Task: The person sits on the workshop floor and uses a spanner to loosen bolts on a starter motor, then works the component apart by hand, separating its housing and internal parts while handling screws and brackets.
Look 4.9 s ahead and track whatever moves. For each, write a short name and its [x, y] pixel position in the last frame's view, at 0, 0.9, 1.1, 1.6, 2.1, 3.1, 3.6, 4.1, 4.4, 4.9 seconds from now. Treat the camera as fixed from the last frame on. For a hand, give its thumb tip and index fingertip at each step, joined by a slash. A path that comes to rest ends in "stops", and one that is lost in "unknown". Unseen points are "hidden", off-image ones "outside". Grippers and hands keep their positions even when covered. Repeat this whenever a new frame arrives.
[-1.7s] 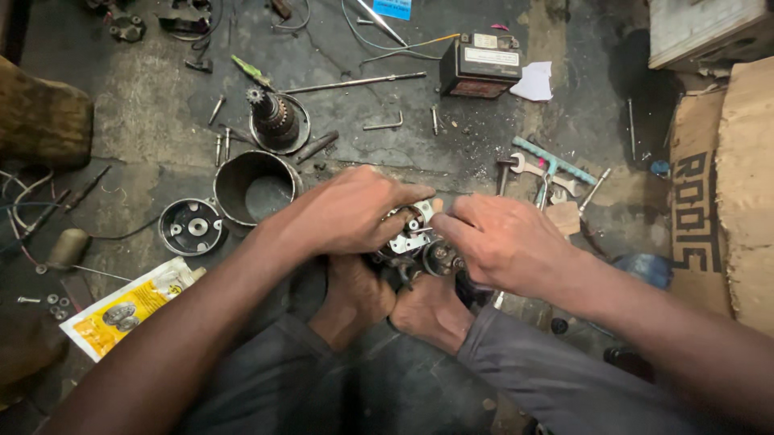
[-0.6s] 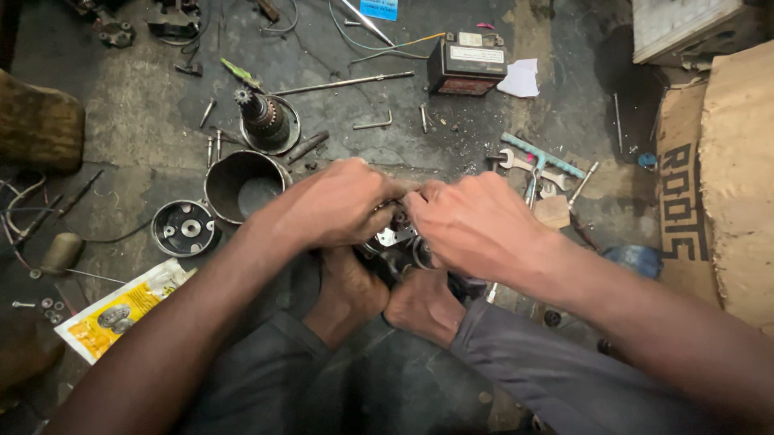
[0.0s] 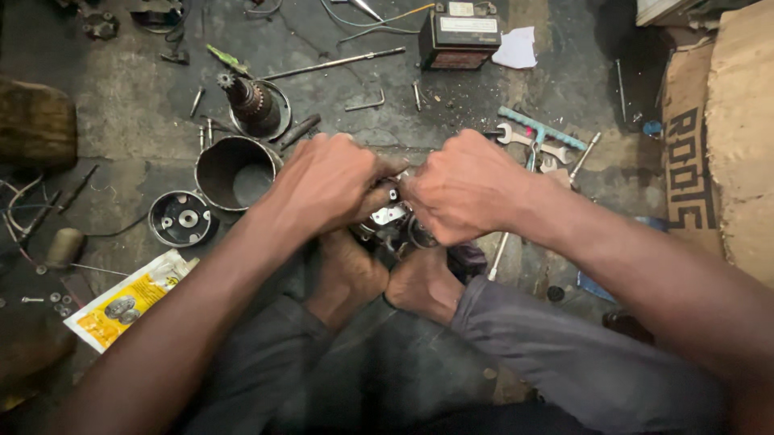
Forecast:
left hand: [387, 193]/[399, 170] [386, 187]/[394, 152] [388, 184]/[392, 151] [392, 182]/[380, 152] [382, 192]/[380, 172] [382, 191]/[385, 168] [407, 240]/[383, 163] [412, 220]/[396, 165] stops
right hand: [422, 209]/[437, 195] [416, 209]/[444, 192] [419, 210]/[444, 191] [418, 208]/[438, 190] [422, 213]/[436, 194] [400, 229]/[392, 173] [407, 222]/[385, 170] [417, 176]/[428, 171] [414, 197]/[415, 183] [408, 189]/[402, 182]

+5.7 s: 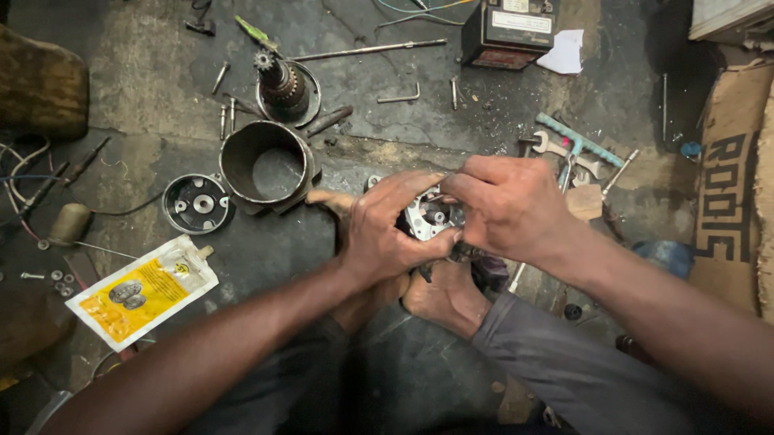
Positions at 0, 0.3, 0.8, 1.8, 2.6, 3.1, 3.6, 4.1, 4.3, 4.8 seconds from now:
right hand: [465, 211]/[447, 191] [460, 200]/[452, 190] [492, 224]/[435, 204] [489, 238]/[445, 208] [468, 219]/[433, 205] [458, 222]/[456, 206] [455, 219]/[453, 203] [446, 220]/[450, 206] [442, 221]/[447, 203] [440, 221]/[439, 198]

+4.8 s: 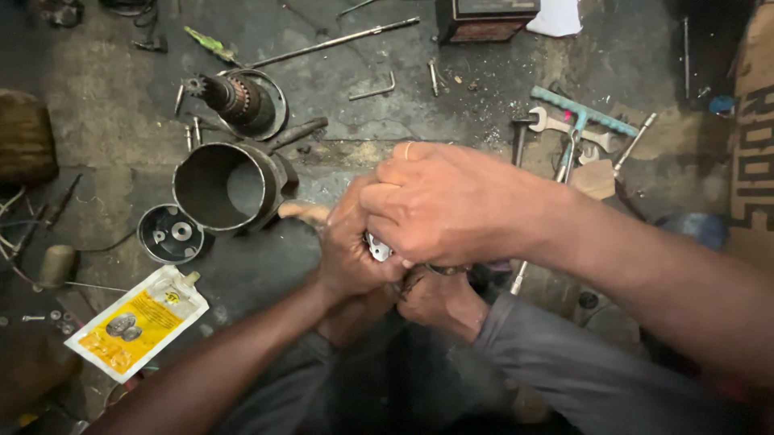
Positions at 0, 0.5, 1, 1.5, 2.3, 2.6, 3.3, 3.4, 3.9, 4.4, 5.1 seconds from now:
starter motor with silver brush plate: [387, 239] [404, 235] [404, 235] [402, 237] [404, 244] [406, 241] [404, 244] [402, 251] [410, 206] [371, 222] [365, 227]
thin metal pin: hidden [439, 235] [424, 238] [422, 240] hidden hidden hidden hidden hidden hidden hidden
left hand: [417, 251]/[398, 193] [426, 262]/[407, 194] [427, 263]/[406, 194] [423, 261]/[406, 195] [423, 292]/[410, 202] [426, 281]/[412, 198] [420, 280]/[410, 207] [418, 286]/[411, 213] [423, 232]/[416, 171] [389, 243]/[369, 180] [381, 262]/[371, 191]
right hand: [402, 247]/[398, 222] [466, 242]/[450, 224] [454, 241]/[438, 228] [448, 236]/[438, 230] [455, 251]/[441, 247] [460, 245]/[445, 244] [416, 292]/[439, 249] [418, 312]/[438, 257] [428, 247]/[447, 208] [395, 252]/[406, 208] [398, 263]/[412, 223]

